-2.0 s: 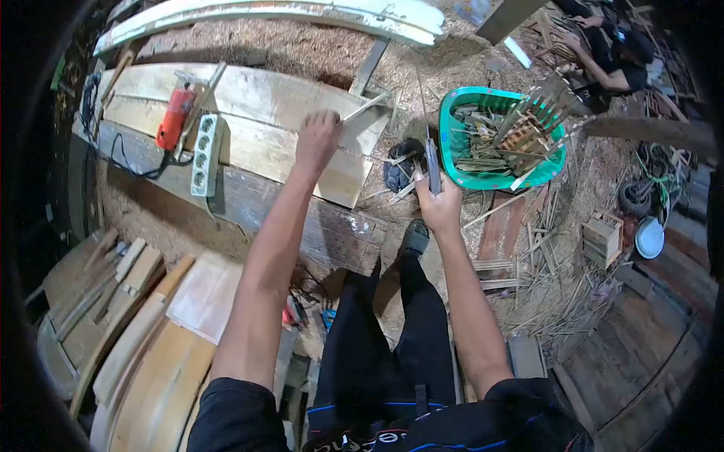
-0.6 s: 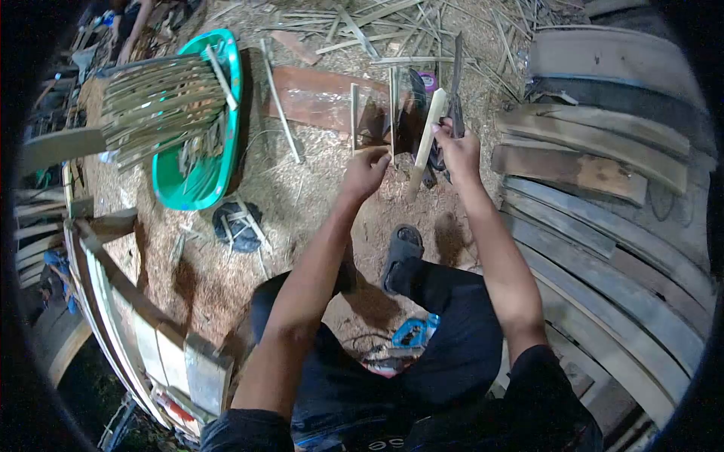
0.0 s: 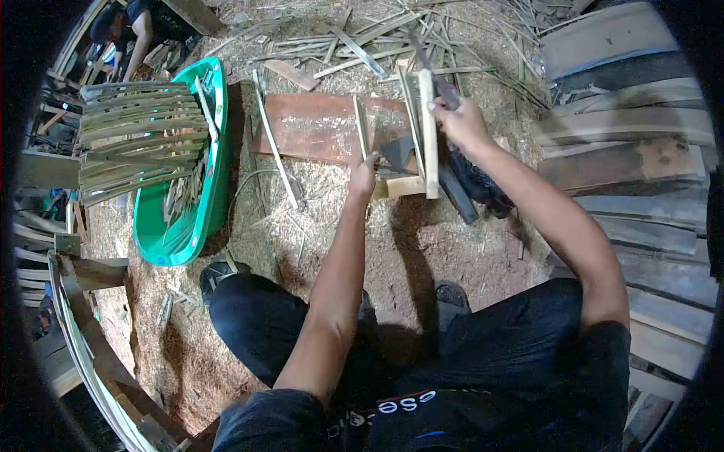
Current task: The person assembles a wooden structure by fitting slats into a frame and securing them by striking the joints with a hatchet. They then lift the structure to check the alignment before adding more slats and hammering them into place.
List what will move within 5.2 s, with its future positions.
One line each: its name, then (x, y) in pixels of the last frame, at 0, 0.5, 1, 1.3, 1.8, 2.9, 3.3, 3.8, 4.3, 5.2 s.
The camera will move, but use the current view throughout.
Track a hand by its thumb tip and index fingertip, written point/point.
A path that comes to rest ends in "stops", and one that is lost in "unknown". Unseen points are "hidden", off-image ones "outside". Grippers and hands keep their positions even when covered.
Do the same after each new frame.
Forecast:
pale flat bamboo slat: (430, 133) (386, 141) (363, 155) (368, 155) (368, 156) (371, 160) (370, 159) (369, 159) (370, 158) (379, 173)
hand saw with dark handle: (439, 81) (402, 99) (406, 98) (430, 115) (423, 142) stops
left hand: (373, 151)/(376, 148) (365, 179)/(366, 177) (379, 188)/(379, 186) (376, 180)/(369, 176) (377, 185)/(372, 181) (378, 189)/(370, 182) stops
right hand: (427, 110)/(432, 111) (388, 116)/(392, 116) (395, 119)/(416, 121) (418, 153)/(434, 148) (371, 162)/(371, 159) (370, 164)/(374, 167) (371, 164)/(375, 169) (370, 164)/(373, 166) (371, 166)/(374, 167) (418, 174)/(431, 156)

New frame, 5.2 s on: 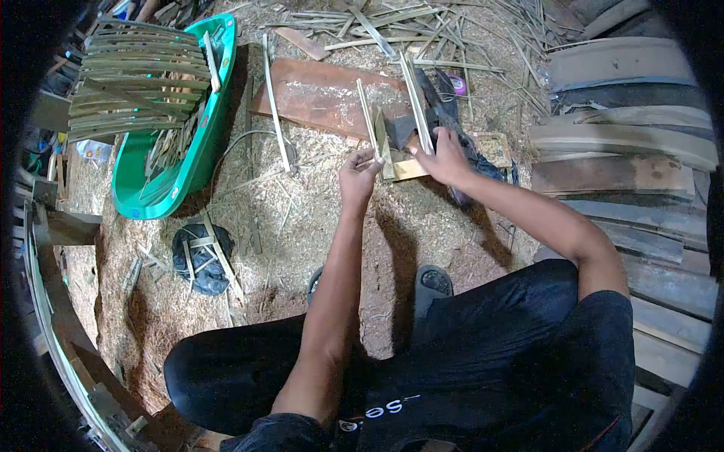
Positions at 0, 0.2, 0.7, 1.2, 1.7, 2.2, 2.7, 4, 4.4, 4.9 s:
pale flat bamboo slat: (384, 142) (384, 143) (394, 122) (367, 29) (343, 45) (338, 62) (340, 66) (337, 70) stops
wooden frame with slats: (397, 136) (396, 134) (393, 134) (377, 90) (356, 80) stops
left hand: (383, 161)/(373, 152) (375, 157)/(370, 153) (370, 136)/(380, 141) (357, 103)/(362, 93) (328, 75)/(326, 87) (322, 97)/(322, 91) (344, 103)/(338, 101) (343, 109)/(343, 99) stops
right hand: (423, 149)/(437, 134) (401, 155)/(406, 144) (398, 144)/(400, 150) (369, 47)/(370, 47) (345, 66)/(350, 65) (345, 82)/(344, 80) (347, 85)/(348, 85) stops

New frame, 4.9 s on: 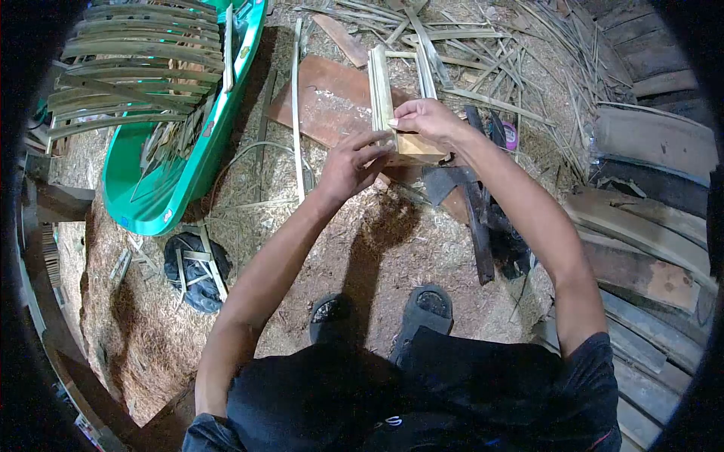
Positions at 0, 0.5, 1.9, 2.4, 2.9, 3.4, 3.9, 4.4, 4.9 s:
left hand: (380, 162)/(390, 148) (385, 156)/(391, 147) (386, 159)/(380, 135) (385, 158)/(390, 145) (382, 158)/(390, 146) (382, 157)/(390, 146) (382, 156)/(385, 144) (363, 142)/(362, 130) (384, 138)/(376, 133)
right hand: (393, 126)/(391, 121) (392, 125)/(390, 123) (391, 122)/(389, 123) (390, 122)/(390, 125) (389, 122)/(389, 125) (404, 105)/(403, 103) (400, 150)/(395, 142) stops

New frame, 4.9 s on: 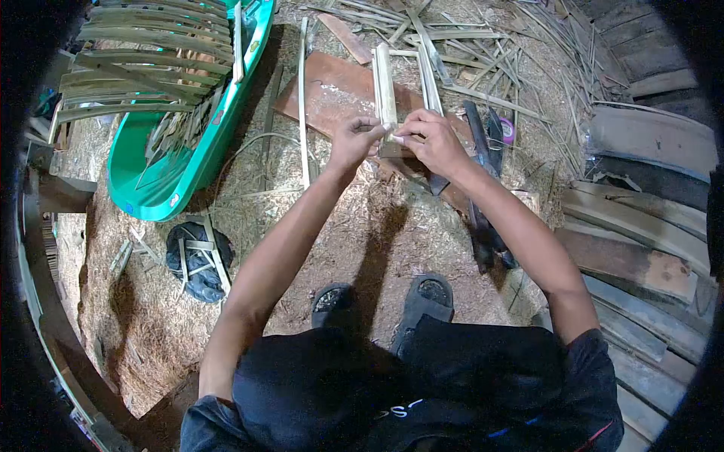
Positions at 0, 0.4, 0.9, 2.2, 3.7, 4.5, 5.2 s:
pale flat bamboo slat: (387, 95) (387, 95) (387, 97) (386, 92) (415, 81) (425, 124) (425, 124)
wooden frame with slats: (408, 112) (408, 112) (408, 112) (408, 112) (349, 77) stops
left hand: (388, 128)/(380, 124) (389, 127)/(381, 123) (392, 128)/(382, 125) (389, 127)/(373, 124) (342, 134)/(318, 111) (506, 184)/(512, 177) (509, 199)/(520, 193)
right hand: (404, 140)/(401, 133) (403, 142)/(400, 133) (404, 110)/(406, 104) (394, 106)/(395, 110) (411, 105)/(413, 101) (518, 196)/(518, 193) (528, 208)/(528, 211)

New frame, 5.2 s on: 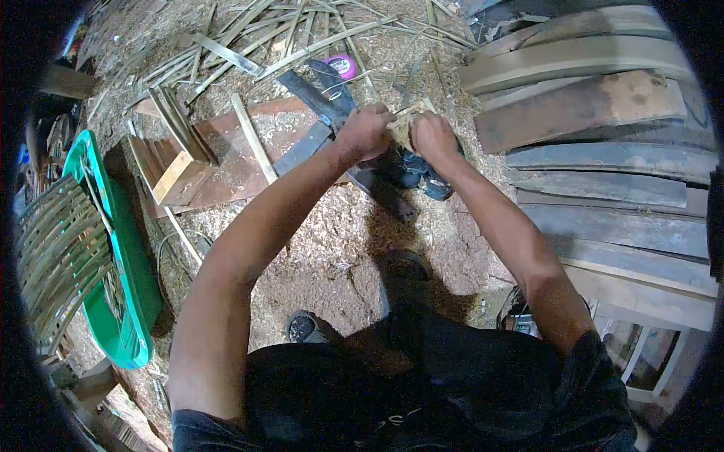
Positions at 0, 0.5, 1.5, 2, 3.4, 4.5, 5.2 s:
hatchet with wooden handle: (356, 172) (356, 172) (337, 147) (336, 146) (305, 175) stops
left hand: (384, 135)/(392, 119) (311, 154)/(309, 135) (268, 190)/(270, 184) (253, 188)/(253, 182) (263, 189)/(261, 179) (266, 196)/(263, 180) (264, 196)/(262, 180)
right hand: (417, 125)/(421, 126) (330, 153)/(335, 144) (349, 198)/(341, 173) (352, 192)/(351, 153) (316, 218)/(315, 204) stops

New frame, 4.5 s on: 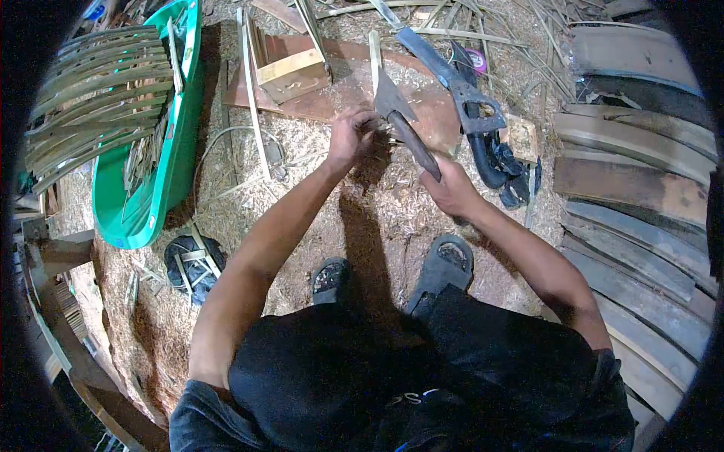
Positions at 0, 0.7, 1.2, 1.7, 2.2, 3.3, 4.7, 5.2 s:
pale flat bamboo slat: (376, 68) (376, 69) (377, 69) (375, 69) (376, 70) (374, 61) (318, 128) (318, 128)
hatchet with wooden handle: (406, 133) (409, 131) (405, 138) (407, 134) (407, 136) (423, 119) (467, 113) (430, 105)
left hand: (370, 132)/(376, 116) (369, 131)/(377, 116) (370, 131)/(377, 115) (369, 131)/(376, 116) (371, 130)/(378, 118) (381, 104)/(383, 96) (400, 83)/(397, 76) (385, 82)/(381, 77)
right hand: (422, 171)/(422, 160) (421, 173)/(421, 157) (417, 173)/(417, 159) (420, 174)/(421, 163) (418, 175)/(420, 164) (430, 155)/(431, 154) (462, 142)/(460, 145) (434, 135)/(436, 141)

